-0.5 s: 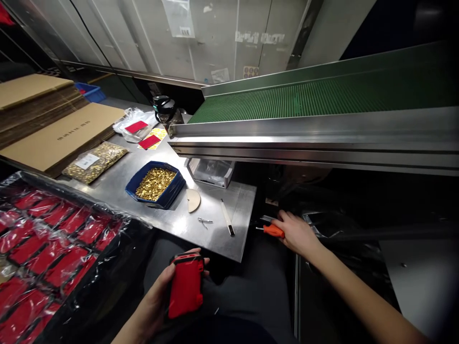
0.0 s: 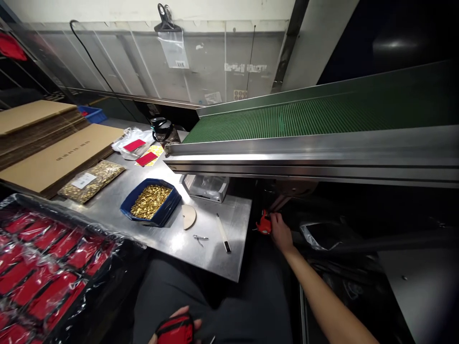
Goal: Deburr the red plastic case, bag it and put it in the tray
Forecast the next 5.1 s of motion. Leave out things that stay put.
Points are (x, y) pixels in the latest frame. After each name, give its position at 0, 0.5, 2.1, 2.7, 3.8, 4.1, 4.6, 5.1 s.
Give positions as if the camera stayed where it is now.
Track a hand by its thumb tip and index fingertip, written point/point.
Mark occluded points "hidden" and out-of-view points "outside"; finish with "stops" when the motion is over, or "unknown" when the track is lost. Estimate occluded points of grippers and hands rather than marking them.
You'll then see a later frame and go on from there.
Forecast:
small clear plastic bag: hidden hidden hidden (179, 193) (215, 281) (215, 303) (165, 326) (164, 317)
right hand: (266, 222)/(268, 215) (256, 276)/(255, 270) unknown

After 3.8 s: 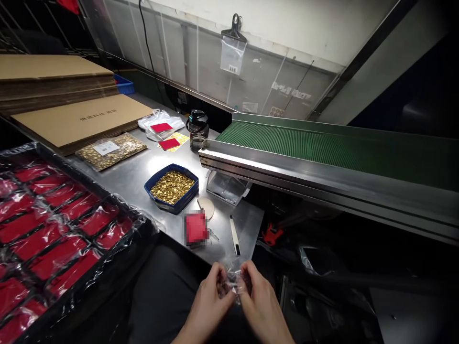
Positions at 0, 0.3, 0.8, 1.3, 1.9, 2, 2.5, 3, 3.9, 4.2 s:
red plastic case with black trim: (196, 227) (196, 227) (196, 227) (191, 231) (176, 315) (178, 319) outside outside outside outside
small clear plastic bag: (232, 280) (226, 301) (175, 314) (170, 305) (165, 327) (165, 332) outside outside outside outside
left hand: (233, 290)/(226, 284) (216, 280)/(209, 287) (170, 314)/(154, 336) (159, 293)/(160, 313) (157, 293)/(160, 314) (157, 298)/(155, 318) (170, 329)/(182, 330) (164, 340)/(172, 301) outside/(179, 324) outside/(179, 334)
right hand: (241, 280)/(237, 281) (247, 302)/(238, 292) (205, 239)/(211, 236) (199, 225)/(202, 229) (192, 325)/(184, 319) (186, 333)/(180, 331) (178, 336)/(185, 323) outside/(188, 323) outside outside

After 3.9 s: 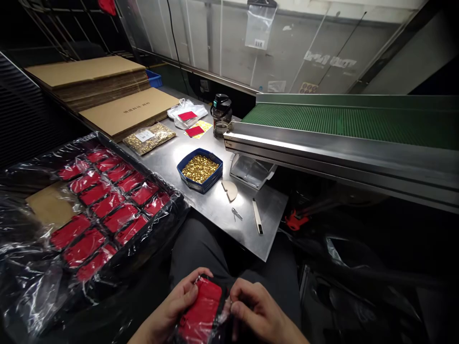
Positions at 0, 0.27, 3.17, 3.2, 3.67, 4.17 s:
red plastic case with black trim: (202, 309) (203, 316) (53, 216) (53, 215) (26, 218) (26, 218)
small clear plastic bag: (203, 312) (208, 317) (53, 216) (53, 215) (26, 218) (26, 218)
left hand: (201, 287)/(211, 277) (203, 294)/(211, 284) (71, 194)/(61, 203) (70, 193)/(59, 202) unknown
right hand: (231, 307)/(232, 314) (236, 314)/(234, 306) (201, 169)/(202, 172) (198, 167)/(199, 170) (195, 174)/(199, 171) (196, 161)/(198, 162)

